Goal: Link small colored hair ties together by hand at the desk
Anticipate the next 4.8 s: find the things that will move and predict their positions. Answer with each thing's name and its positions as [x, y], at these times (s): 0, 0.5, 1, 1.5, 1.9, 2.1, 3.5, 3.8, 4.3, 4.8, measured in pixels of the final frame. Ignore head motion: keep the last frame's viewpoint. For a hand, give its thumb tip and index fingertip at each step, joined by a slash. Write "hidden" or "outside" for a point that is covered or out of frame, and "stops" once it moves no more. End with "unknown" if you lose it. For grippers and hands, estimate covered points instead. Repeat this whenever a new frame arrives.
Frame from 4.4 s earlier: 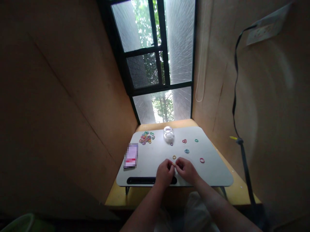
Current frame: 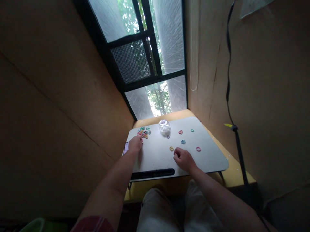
purple hair tie: [141, 137] [139, 136] [138, 137] [139, 136] [154, 149] [153, 149] [172, 155] stops
left hand: [142, 142]/[142, 142] [138, 136]/[138, 136] [137, 136]/[136, 136] [139, 134]/[138, 136] [153, 148]/[153, 149] [152, 147]/[152, 149] [173, 155]/[172, 155] stops
right hand: [176, 154]/[176, 156] [176, 155]/[175, 157] [177, 155]/[175, 155] [177, 155]/[175, 154] [165, 134]/[165, 125] [162, 131]/[162, 121] [173, 153]/[172, 155] [173, 155]/[173, 156] [173, 155]/[175, 157] [175, 156]/[175, 158]

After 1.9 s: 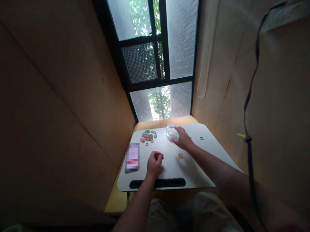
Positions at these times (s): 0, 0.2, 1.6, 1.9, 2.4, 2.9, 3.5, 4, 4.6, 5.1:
purple hair tie: [162, 156] [161, 156] [183, 163] stops
left hand: [162, 154]/[161, 156] [161, 154]/[160, 155] [184, 164]/[184, 164] [183, 164]/[182, 163] [183, 165]/[184, 163] [185, 164]/[182, 163] [184, 164]/[184, 165] [182, 166]/[183, 166] stops
right hand: [174, 140]/[174, 130] [170, 136]/[170, 126] [184, 162]/[183, 164] [184, 164]/[184, 166] [185, 164]/[186, 167] [187, 166]/[186, 168] [185, 164]/[186, 169] [185, 165]/[188, 170] stops

